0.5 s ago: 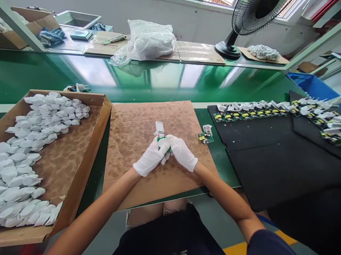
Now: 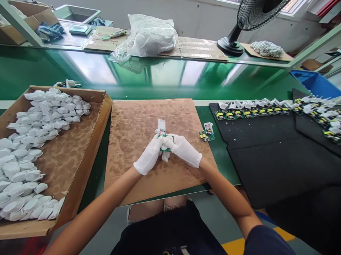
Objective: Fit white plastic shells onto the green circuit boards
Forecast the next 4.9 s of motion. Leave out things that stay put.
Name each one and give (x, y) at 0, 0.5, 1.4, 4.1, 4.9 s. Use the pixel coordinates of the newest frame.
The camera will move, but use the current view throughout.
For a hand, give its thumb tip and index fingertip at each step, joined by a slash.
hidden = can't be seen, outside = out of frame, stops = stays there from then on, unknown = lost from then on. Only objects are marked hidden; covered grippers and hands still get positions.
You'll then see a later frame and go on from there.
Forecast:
green circuit board with white plug: (165, 142) (166, 141) (164, 141) (132, 135) (157, 135)
left hand: (165, 136)/(168, 139) (169, 137)/(171, 136) (162, 135)/(165, 133) (128, 119)/(143, 120) (155, 127)/(163, 122)
right hand: (163, 138)/(162, 144) (172, 132)/(161, 144) (169, 134)/(160, 141) (132, 146)/(123, 134) (176, 161)/(171, 156)

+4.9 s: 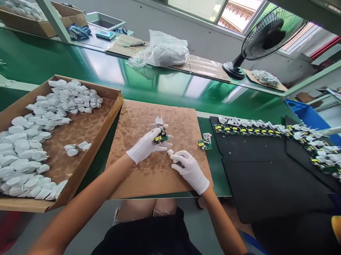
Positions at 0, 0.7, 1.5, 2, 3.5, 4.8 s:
green circuit board with white plug: (160, 136) (158, 136) (157, 136) (164, 147) (166, 153) (168, 155)
left hand: (161, 129)/(167, 126) (158, 128)/(167, 127) (156, 125)/(163, 129) (164, 136)/(171, 136) unknown
right hand: (174, 163)/(170, 158) (173, 155)/(170, 144) (172, 154)/(167, 146) (164, 147)/(164, 136) (160, 156)/(167, 134) (164, 157)/(162, 143)

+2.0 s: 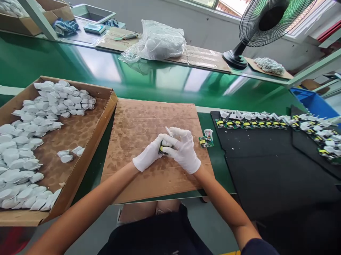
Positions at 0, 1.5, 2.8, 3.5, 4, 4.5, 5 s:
green circuit board with white plug: (163, 147) (175, 156) (167, 160) (173, 157) (172, 158) (171, 158) (176, 162)
right hand: (163, 148)/(163, 136) (159, 158)/(165, 134) (164, 158)/(160, 144) (162, 160)/(163, 139) (164, 157)/(164, 140) (163, 158)/(163, 142) (159, 163)/(163, 143)

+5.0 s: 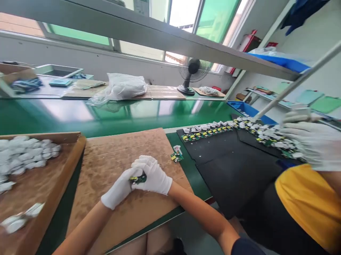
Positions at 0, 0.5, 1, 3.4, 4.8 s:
green circuit board with white plug: (139, 178) (139, 176) (137, 177) (30, 128) (30, 128)
green circuit board with white plug: (176, 155) (176, 155) (176, 155) (175, 155) (132, 162)
left hand: (139, 167)/(139, 171) (133, 161)/(145, 163) (139, 165)/(137, 174) (132, 163)/(140, 169) (140, 161)/(134, 164)
right hand: (131, 188)/(132, 167) (135, 182)/(131, 164) (134, 182)/(132, 163) (180, 151)/(171, 146) (18, 214)/(13, 212)

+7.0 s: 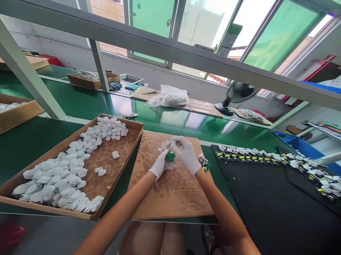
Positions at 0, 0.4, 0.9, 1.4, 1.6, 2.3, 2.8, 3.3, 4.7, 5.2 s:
green circuit board with white plug: (170, 156) (170, 158) (173, 163) (174, 163) (173, 163) (176, 170) (175, 167) (176, 168) (164, 157) (160, 152)
white plastic shell: (174, 144) (185, 157) hidden hidden hidden hidden (179, 166) (178, 166) (168, 157) (164, 156)
left hand: (168, 149)/(175, 154) (172, 153)/(175, 157) (178, 155)/(181, 156) (183, 159)/(181, 162) (180, 157)/(177, 164) (177, 158)/(181, 164) (182, 159)/(180, 165) (177, 156)/(182, 160) (170, 152)/(171, 155) (171, 149)/(173, 154)
right hand: (171, 145)/(169, 142) (186, 159)/(186, 156) (183, 161)/(181, 155) (188, 160)/(184, 154) (176, 165)/(177, 160) (177, 165)/(176, 167) (185, 158)/(178, 167) (178, 162)/(175, 162) (194, 161)/(194, 154) (197, 166)/(196, 159)

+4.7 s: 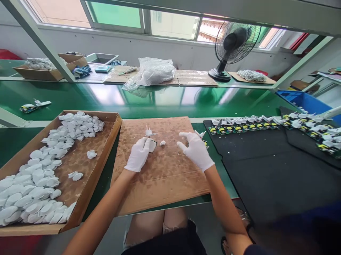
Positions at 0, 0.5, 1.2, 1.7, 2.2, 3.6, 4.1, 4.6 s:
green circuit board with white plug: (150, 145) (142, 141) stops
green circuit board with white plug: hidden (187, 144) (157, 148) (154, 142) (159, 150) (164, 154) (165, 151) (163, 151)
white plastic shell: (152, 145) (147, 144) (142, 143) stops
white plastic shell: (163, 143) (163, 143) hidden hidden hidden hidden hidden (164, 151)
left hand: (151, 140)/(154, 142) (149, 137)/(154, 142) (151, 139)/(168, 148) (152, 139)/(158, 143) (158, 142)/(160, 146) (164, 147)/(165, 153) (168, 151)/(169, 151) (161, 145)/(162, 149)
right hand: (179, 145)/(180, 136) (185, 148)/(184, 140) (159, 142)/(157, 145) (162, 142)/(158, 138) (161, 150)/(158, 144) (163, 145)/(164, 155) (167, 142)/(161, 153) (159, 152)/(158, 149)

